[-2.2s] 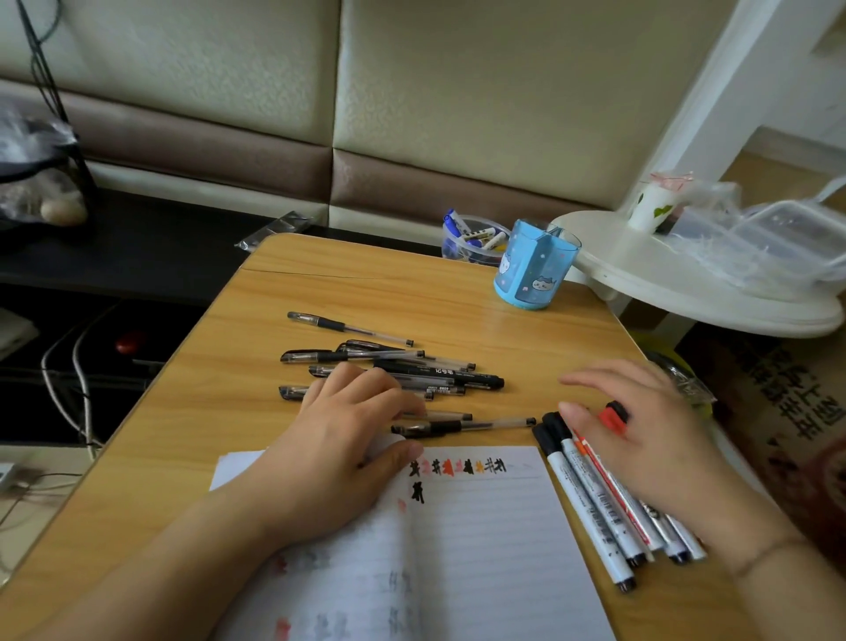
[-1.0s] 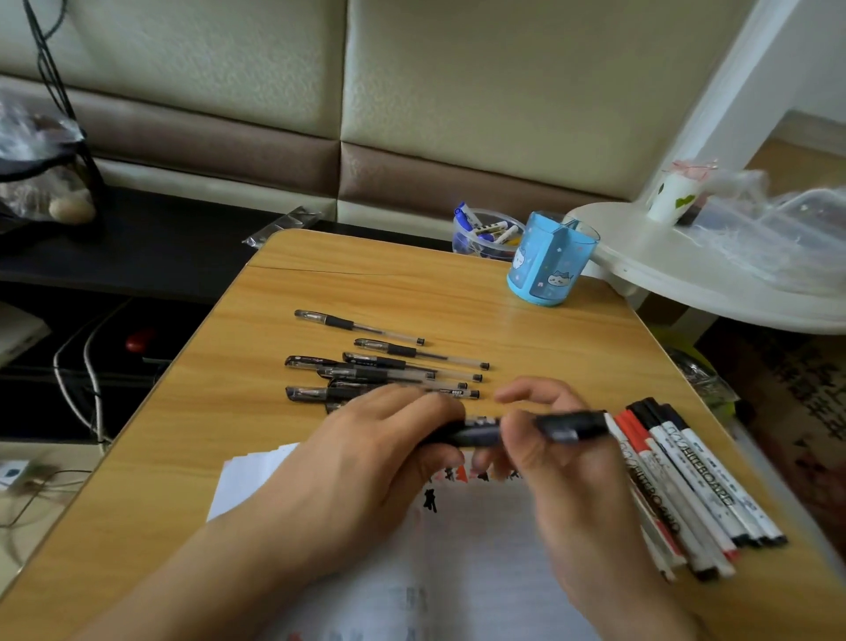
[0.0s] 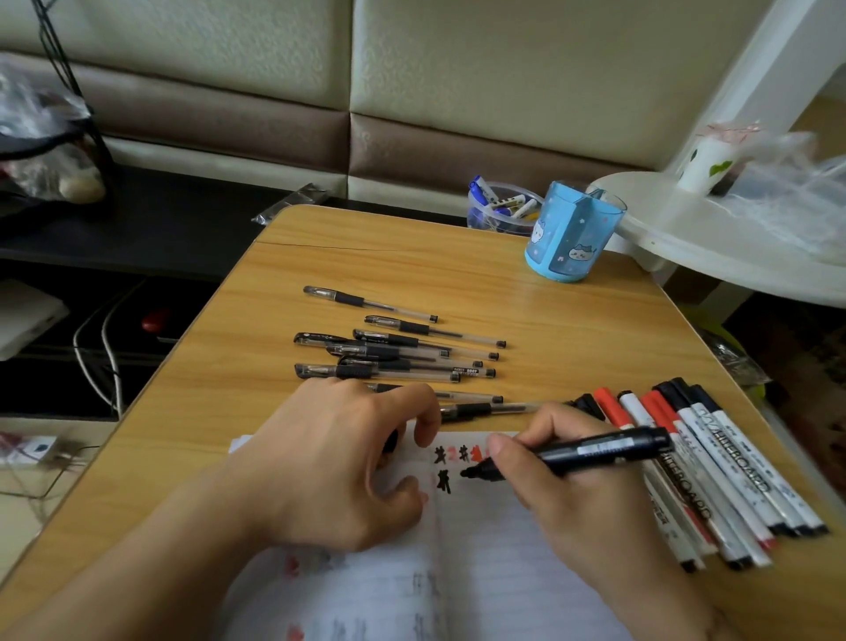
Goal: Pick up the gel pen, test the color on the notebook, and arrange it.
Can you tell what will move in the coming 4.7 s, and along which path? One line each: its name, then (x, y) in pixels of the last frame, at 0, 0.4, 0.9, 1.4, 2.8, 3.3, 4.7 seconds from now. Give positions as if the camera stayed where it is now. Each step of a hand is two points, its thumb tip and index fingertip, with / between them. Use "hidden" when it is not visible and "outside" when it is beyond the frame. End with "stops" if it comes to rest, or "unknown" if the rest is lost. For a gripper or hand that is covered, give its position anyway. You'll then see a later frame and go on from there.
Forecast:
black marker: (571, 453) (556, 462) (557, 454) (580, 443) (714, 429) (702, 447) (740, 428)
left hand: (413, 497)/(428, 446) (416, 497)/(443, 436) (407, 414)/(461, 392) (438, 422)/(436, 379) (431, 401)/(420, 373) (420, 395)/(412, 383) (413, 398)/(417, 380)
right hand: (487, 443)/(516, 476) (470, 450)/(500, 482) (474, 440)/(505, 476) (555, 439)/(521, 415) (687, 511)/(669, 408) (679, 490)/(666, 437) (516, 411)/(512, 394)

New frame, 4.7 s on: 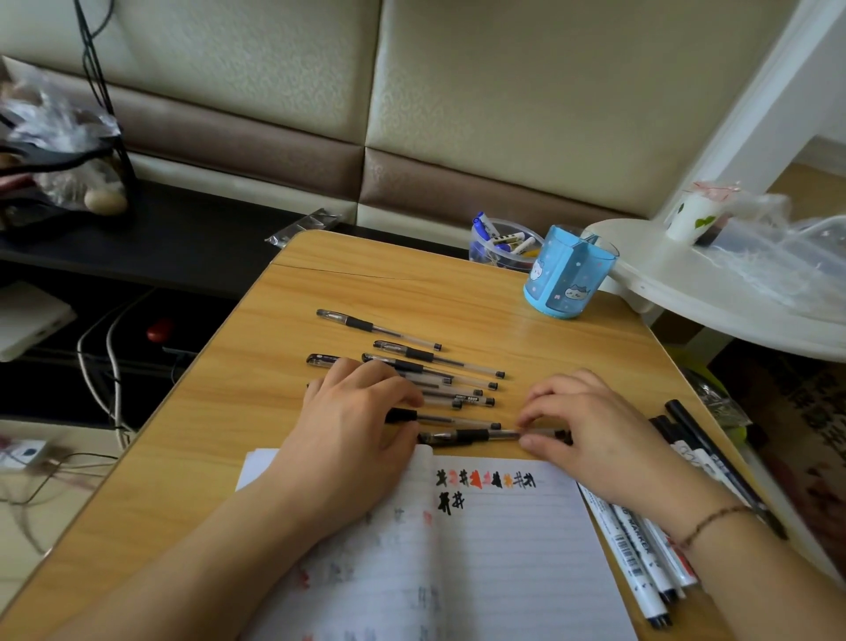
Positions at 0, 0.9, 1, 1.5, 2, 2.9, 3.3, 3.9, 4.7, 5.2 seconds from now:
clear gel pen with black grip: (489, 435) (570, 489) (597, 469) (567, 472) (563, 475) (576, 472) (553, 455) (693, 435) (651, 489) (651, 489)
clear gel pen with black grip: (430, 419) (430, 419) (430, 419) (430, 419) (430, 419) (430, 419) (430, 419) (430, 418) (568, 507) (588, 508)
left hand: (417, 422)/(421, 405) (496, 494)/(500, 483) (483, 483)/(477, 468) (433, 505)/(468, 457) (433, 505)/(467, 467) (441, 441)/(448, 417) (461, 441)/(465, 432) (416, 415)/(416, 399) (496, 472)/(492, 479) (499, 540)/(458, 469)
right hand: (512, 439)/(508, 423) (503, 466)/(518, 477) (529, 443)/(526, 461) (480, 456)/(525, 495) (476, 459)/(525, 497) (532, 464)/(516, 438) (494, 458)/(495, 449) (678, 420)/(676, 383) (499, 492)/(480, 436) (540, 466)/(501, 469)

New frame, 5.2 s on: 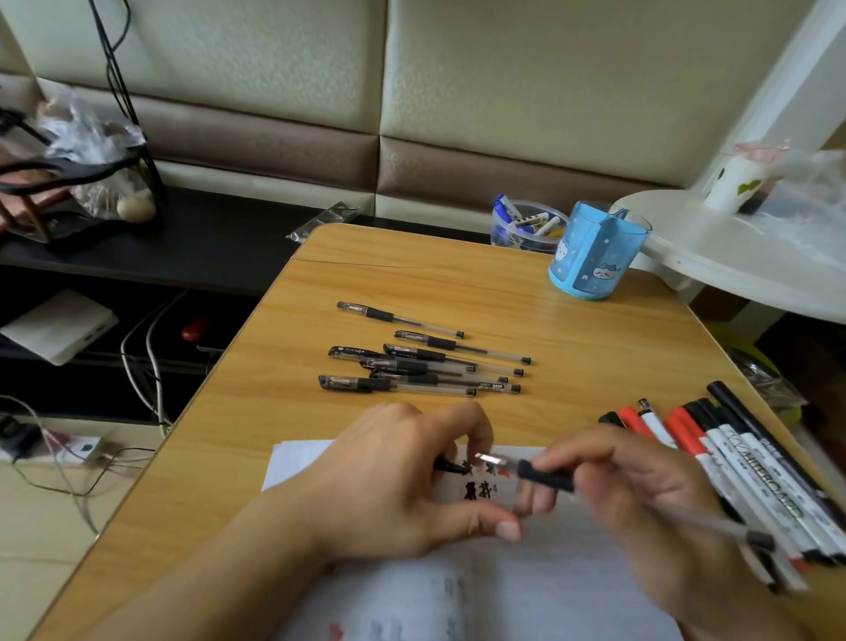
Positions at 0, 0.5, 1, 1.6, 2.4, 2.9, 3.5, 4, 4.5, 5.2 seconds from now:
black marker: (772, 448) (772, 448) (772, 448) (772, 448) (772, 448) (772, 448) (772, 448) (772, 448) (772, 448) (805, 444)
clear gel pen with black grip: (624, 500) (617, 471) (610, 472) (609, 467) (619, 483) (680, 488) (730, 493) stops
clear gel pen with black grip: (397, 386) (397, 386) (397, 386) (397, 386) (397, 386) (405, 387) (451, 356) (593, 515) (597, 527) (572, 508)
left hand: (529, 532)/(484, 459) (466, 502)/(478, 460) (467, 489)/(490, 466) (478, 441)/(503, 425) (501, 460)/(510, 441) (421, 390)/(414, 370) (422, 359)/(427, 363) (527, 483)/(523, 485) (536, 505)/(546, 496) (528, 497)/(530, 491)
right hand: (570, 455)/(529, 458) (525, 450)/(570, 490) (522, 454)/(570, 491) (524, 453)/(570, 487) (544, 494)/(540, 474) unknown

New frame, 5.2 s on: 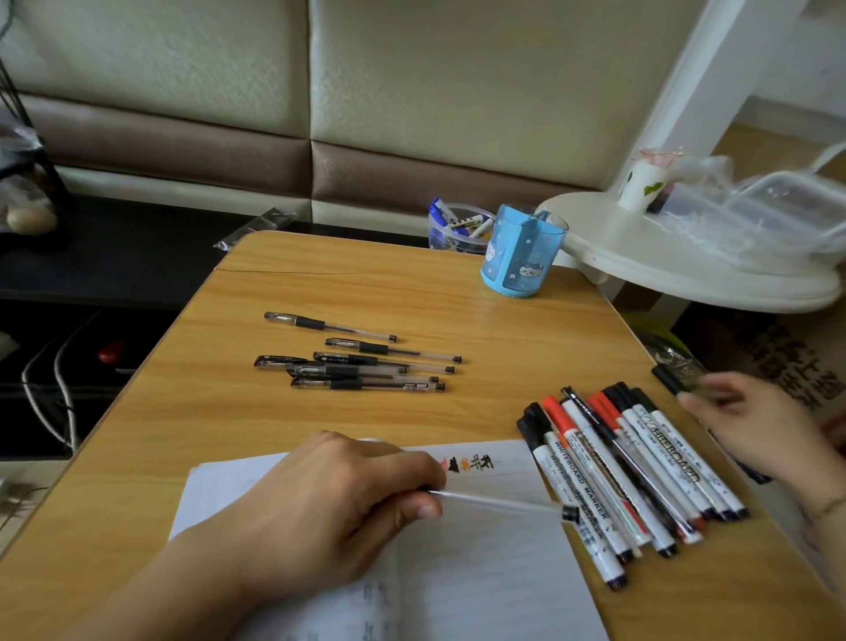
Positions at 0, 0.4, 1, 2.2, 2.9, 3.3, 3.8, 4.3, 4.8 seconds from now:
black marker: (701, 416) (681, 403) (672, 423) (669, 432) stops
clear gel pen with black grip: (469, 500) (469, 496) (465, 497) (545, 439) (521, 451) (521, 448) (524, 455) (499, 456) (617, 444)
left hand: (442, 493)/(449, 487) (442, 490)/(446, 488) (442, 490)/(444, 486) (357, 428)/(376, 402) (377, 421)/(412, 385) (409, 423)/(421, 411) (399, 418)/(416, 380) (402, 433)/(434, 402) (335, 404)/(335, 379)
right hand: (674, 402)/(694, 397) (666, 407)/(669, 390) (658, 406)/(659, 398) (446, 451)/(473, 462) (439, 451)/(485, 482) (437, 449)/(482, 476) (482, 456)/(462, 434) (449, 464)/(440, 446) (594, 445)/(578, 427)

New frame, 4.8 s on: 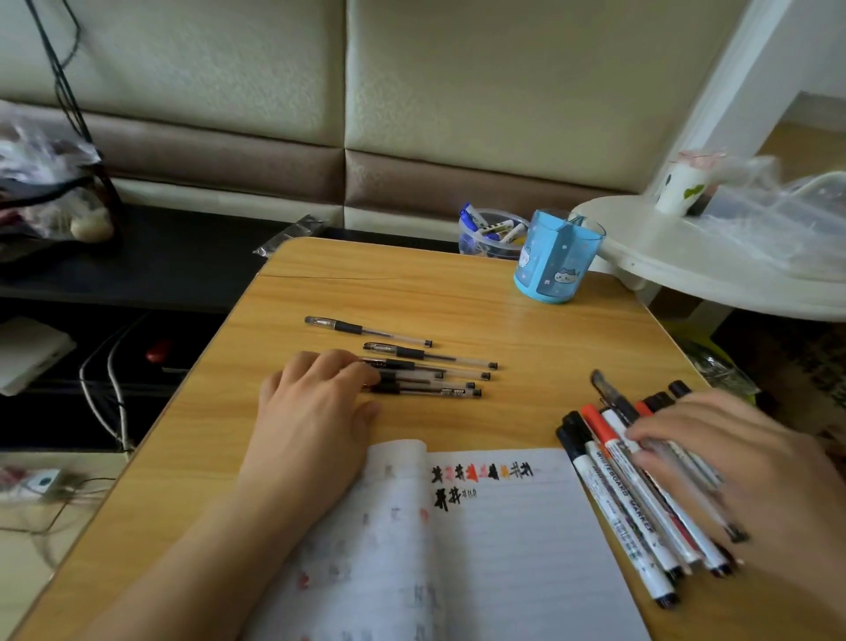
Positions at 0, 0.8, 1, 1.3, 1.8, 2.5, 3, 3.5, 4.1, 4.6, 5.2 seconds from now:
clear gel pen with black grip: (668, 456) (637, 434) (649, 453) stops
gel pen with black grip and barcode label: (407, 389) (422, 353) (534, 443) (592, 537) (591, 483) (577, 476) (577, 468) (578, 459) (549, 464) (631, 412) (673, 433)
left hand: (374, 407)/(374, 382) (361, 379)/(375, 382) (436, 434)/(466, 429) (494, 497)/(483, 506) (417, 444)/(434, 442) (439, 434)/(459, 424) (437, 429)/(459, 407) (443, 420)/(458, 405) (443, 432)/(486, 398) (485, 472)/(485, 383) (363, 386)/(352, 353)
right hand: (641, 456)/(622, 436) (619, 442)/(598, 423) (511, 495)/(488, 420) (495, 499)/(502, 506) (495, 464)/(521, 482) (488, 461)/(537, 496) (491, 456)/(540, 494) (536, 469)/(505, 452) (511, 484)/(487, 452) (574, 417)/(555, 399) (656, 452)/(660, 438)

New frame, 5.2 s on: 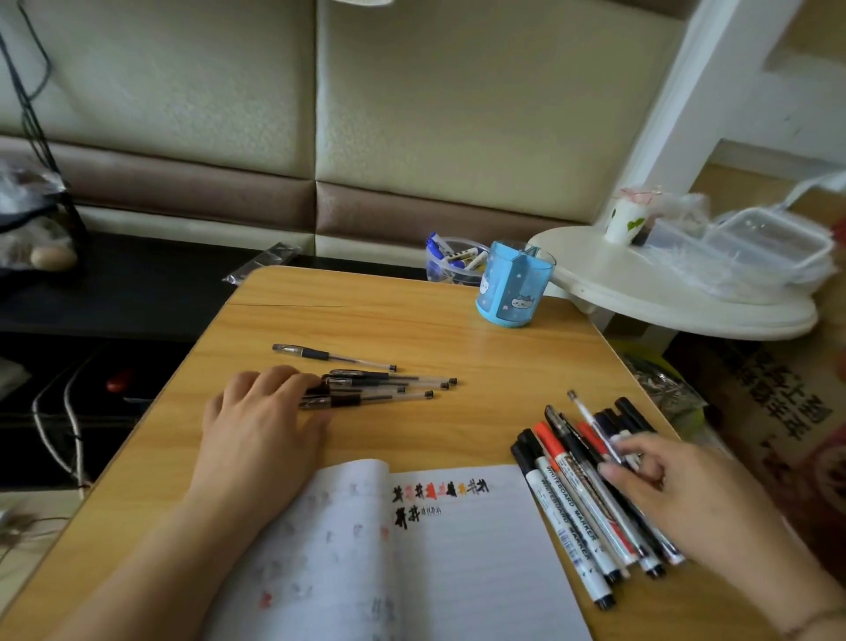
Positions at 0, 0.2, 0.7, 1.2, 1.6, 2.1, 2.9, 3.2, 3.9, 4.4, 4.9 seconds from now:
gel pen with black grip and barcode label: (611, 447) (603, 461) (599, 463) (594, 465) (594, 465) (594, 465) (594, 465) (594, 465) (594, 465) (594, 465) hidden
clear gel pen with black grip: (364, 398) (364, 398) (367, 395) (493, 464) (495, 483) (536, 472) (528, 477) (531, 472) (518, 472) (490, 480) (625, 374)
left hand: (328, 411)/(318, 379) (323, 409)/(318, 381) (310, 397)/(315, 400) (442, 480)/(458, 479) (449, 500)/(456, 498) (406, 450)/(427, 416) (411, 460)/(424, 434) (412, 455)/(424, 431) (425, 471)/(432, 426) (421, 474)/(444, 424) (342, 400)/(326, 365)
right hand: (597, 465)/(602, 451) (592, 460)/(600, 459) (538, 417)/(538, 424) (447, 462)/(447, 475) (458, 478)/(464, 493) (453, 464)/(476, 486) (452, 475)/(495, 506) (448, 470)/(495, 503) (465, 464)/(452, 474) (435, 483)/(438, 487) (585, 396)/(563, 405)

